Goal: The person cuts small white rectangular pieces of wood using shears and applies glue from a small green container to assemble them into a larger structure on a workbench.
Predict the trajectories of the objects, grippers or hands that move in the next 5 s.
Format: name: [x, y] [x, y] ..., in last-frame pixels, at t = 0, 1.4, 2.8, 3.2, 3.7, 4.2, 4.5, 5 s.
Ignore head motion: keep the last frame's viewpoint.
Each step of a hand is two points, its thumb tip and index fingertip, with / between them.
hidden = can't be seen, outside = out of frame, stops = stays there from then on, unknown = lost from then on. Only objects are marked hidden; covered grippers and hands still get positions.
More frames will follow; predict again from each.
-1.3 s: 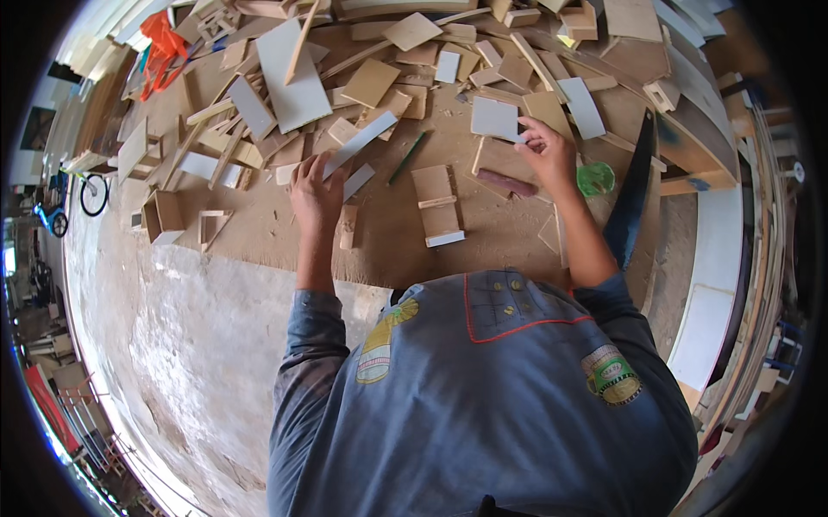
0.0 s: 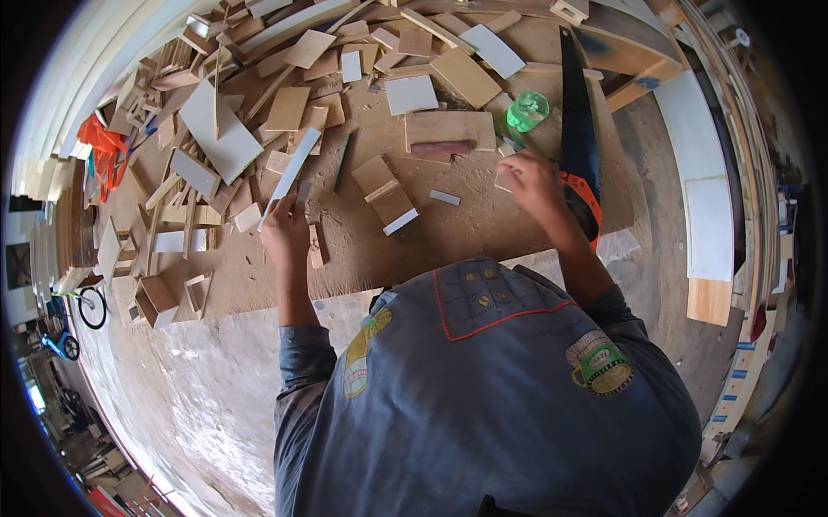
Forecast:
black-handled metal shears: hidden [479, 223] [455, 229] [464, 229] [473, 228] [484, 225] [490, 227] [502, 228]
white laminate strip: [301, 196] [376, 166] [398, 181] [410, 181] [424, 182] [447, 182] [456, 184] [474, 189]
left hand: [300, 204]/[294, 196] [373, 180]/[363, 165] [402, 200]/[386, 181] [411, 197]/[392, 178] [428, 196]/[422, 178] [439, 184]/[440, 179] [444, 181]/[449, 186] [466, 185]/[467, 192]
right hand: [501, 171]/[503, 165] [486, 269]/[491, 229] [468, 281]/[466, 244] [474, 277]/[478, 250] [480, 270]/[490, 248] [483, 268]/[494, 241] [486, 267]/[498, 244] [487, 267]/[495, 235]

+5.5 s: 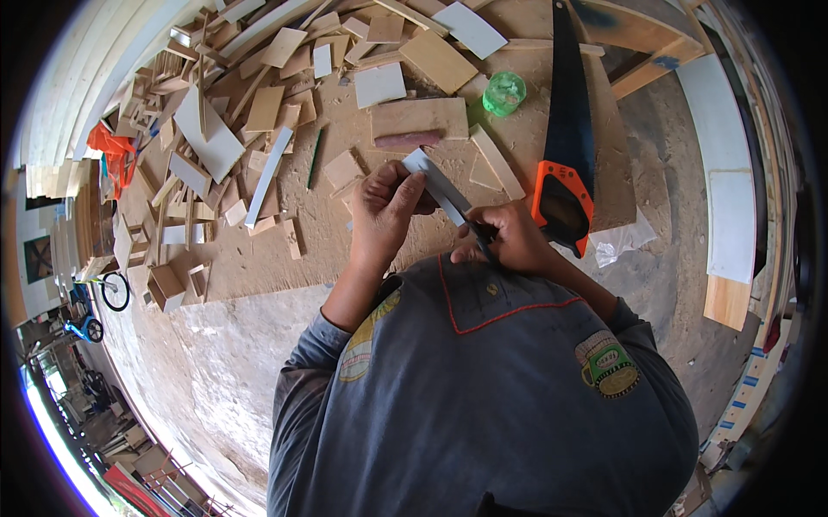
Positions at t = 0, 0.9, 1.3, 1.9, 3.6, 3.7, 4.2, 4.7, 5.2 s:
black-handled metal shears: [472, 226] [486, 220] [490, 217] [471, 187] [476, 202] stops
white laminate strip: [437, 186] [459, 192] [463, 190] [419, 191] [356, 178] [357, 178] [343, 191] [376, 184] [407, 178]
left hand: [417, 175]/[424, 184] [447, 177]/[452, 187] [449, 176]/[455, 187] [405, 185]/[412, 181] [330, 195]/[333, 187] [330, 194]/[333, 187] [328, 194]/[335, 189] [363, 182]/[368, 178] [401, 175]/[403, 174]
right hand: [454, 264]/[469, 235] [466, 250]/[478, 225] [473, 246]/[484, 223] [476, 222]/[488, 194] [373, 161]/[375, 163] [372, 161]/[374, 162] [395, 167]/[394, 163] [513, 89]/[519, 89] [509, 96]/[521, 88]

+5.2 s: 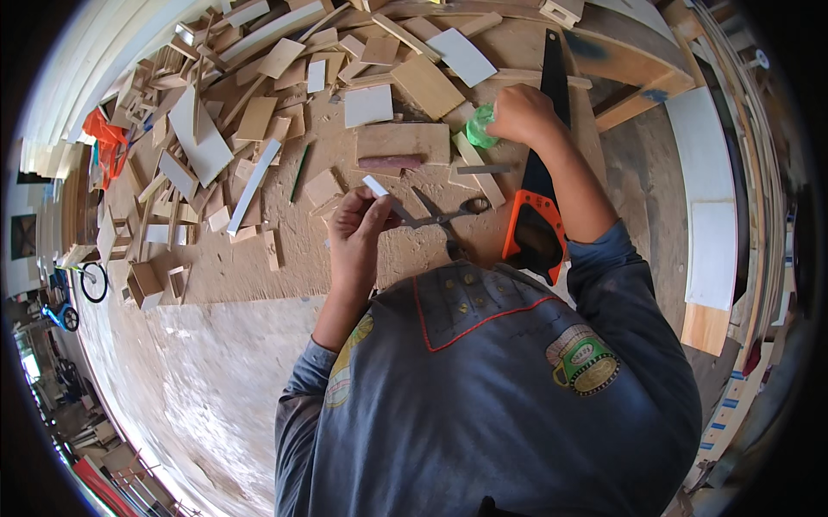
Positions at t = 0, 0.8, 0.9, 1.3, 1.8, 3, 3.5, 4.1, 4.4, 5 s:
white laminate strip: [387, 200] [436, 155] [450, 137] [458, 136] [461, 134] hidden hidden [308, 210] stops
wooden glue applicator stick: hidden hidden hidden [484, 113] [485, 113] [334, 192] [335, 192] [331, 194] [336, 194] [351, 181]
left hand: [381, 197]/[383, 196] [438, 168]/[448, 160] [454, 151]/[464, 142] [460, 145]/[471, 140] [463, 146]/[473, 142] [311, 224]/[306, 216] [331, 213]/[321, 199] stops
right hand: [492, 126]/[505, 118] [492, 120]/[494, 121] [491, 121]/[493, 122] [492, 127]/[497, 127] [495, 125]/[501, 126] [351, 182]/[347, 176] [352, 184]/[349, 177] [350, 187]/[344, 181] [360, 186]/[355, 183] [375, 176]/[372, 169]

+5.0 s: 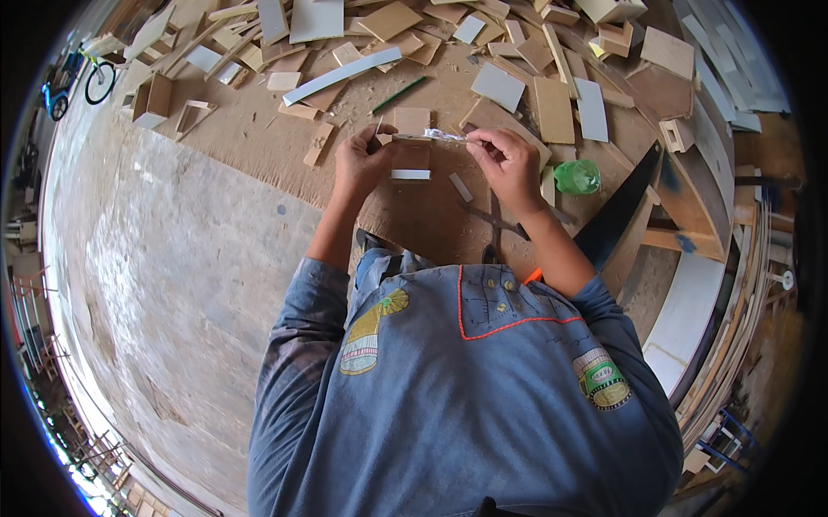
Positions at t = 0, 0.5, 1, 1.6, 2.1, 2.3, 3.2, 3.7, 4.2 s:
white laminate strip: [376, 131] [376, 131] [376, 130] [342, 134] [404, 137] [416, 126] [418, 136] stops
wooden glue applicator stick: [448, 136] [437, 134] [467, 136] [591, 180] stops
left hand: [396, 147]/[393, 136] [395, 146]/[394, 135] [393, 146]/[390, 132] [344, 129]/[345, 121] [400, 137]/[405, 134] [349, 135]/[352, 125] [390, 133]/[391, 130] [392, 132]/[393, 131] [382, 134]/[387, 131]
right hand: [471, 148]/[473, 140] [462, 135]/[463, 134] [492, 136]/[492, 135] [604, 175]/[608, 170] [442, 151]/[437, 140] [445, 126]/[441, 128] [442, 133]/[441, 135] stops

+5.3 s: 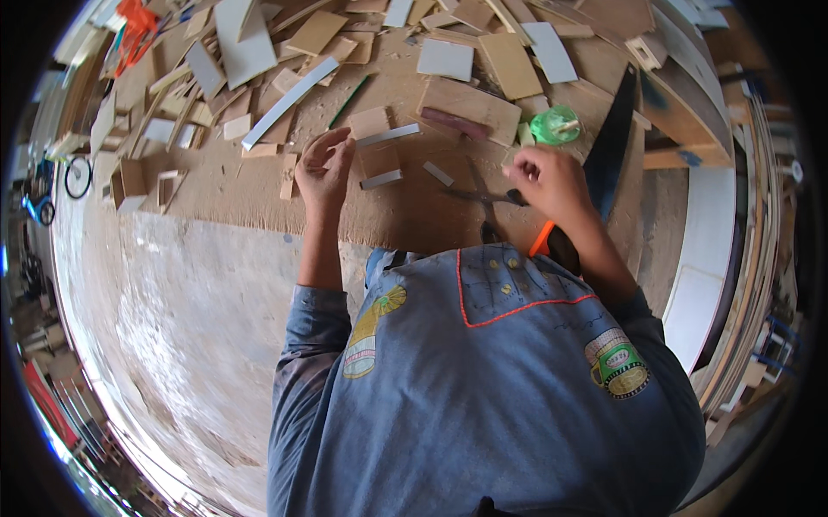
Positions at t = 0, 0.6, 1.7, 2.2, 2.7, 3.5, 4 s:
black-handled metal shears: [486, 199] [486, 199] [451, 208] [417, 182] [412, 177] stops
left hand: [350, 142]/[346, 131] [362, 157]/[360, 129] [368, 153]/[365, 136] stops
right hand: [505, 175]/[517, 163] [508, 230]/[519, 188] [456, 246]/[456, 217] [429, 209]/[425, 191] [415, 208]/[420, 186] [411, 210]/[413, 201] [411, 210]/[416, 206]

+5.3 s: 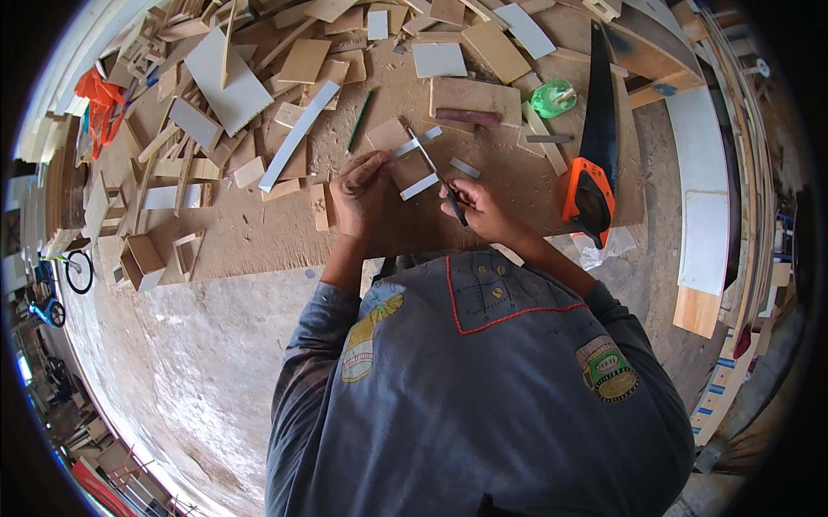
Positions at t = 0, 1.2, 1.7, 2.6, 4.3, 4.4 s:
black-handled metal shears: [440, 178] [437, 174] [439, 177] [488, 153] hidden hidden
white laminate strip: [414, 142] [413, 144] [405, 150] stops
left hand: [389, 167]/[386, 154] [389, 168]/[387, 156] [388, 168]/[387, 155] [388, 175]/[379, 155] [405, 207]/[399, 190] [405, 207]/[399, 190]
right hand: [440, 207]/[445, 201] [435, 201]/[439, 193] [433, 201]/[439, 194] [477, 159]/[473, 130] [436, 189]/[428, 176] [437, 190]/[428, 176]

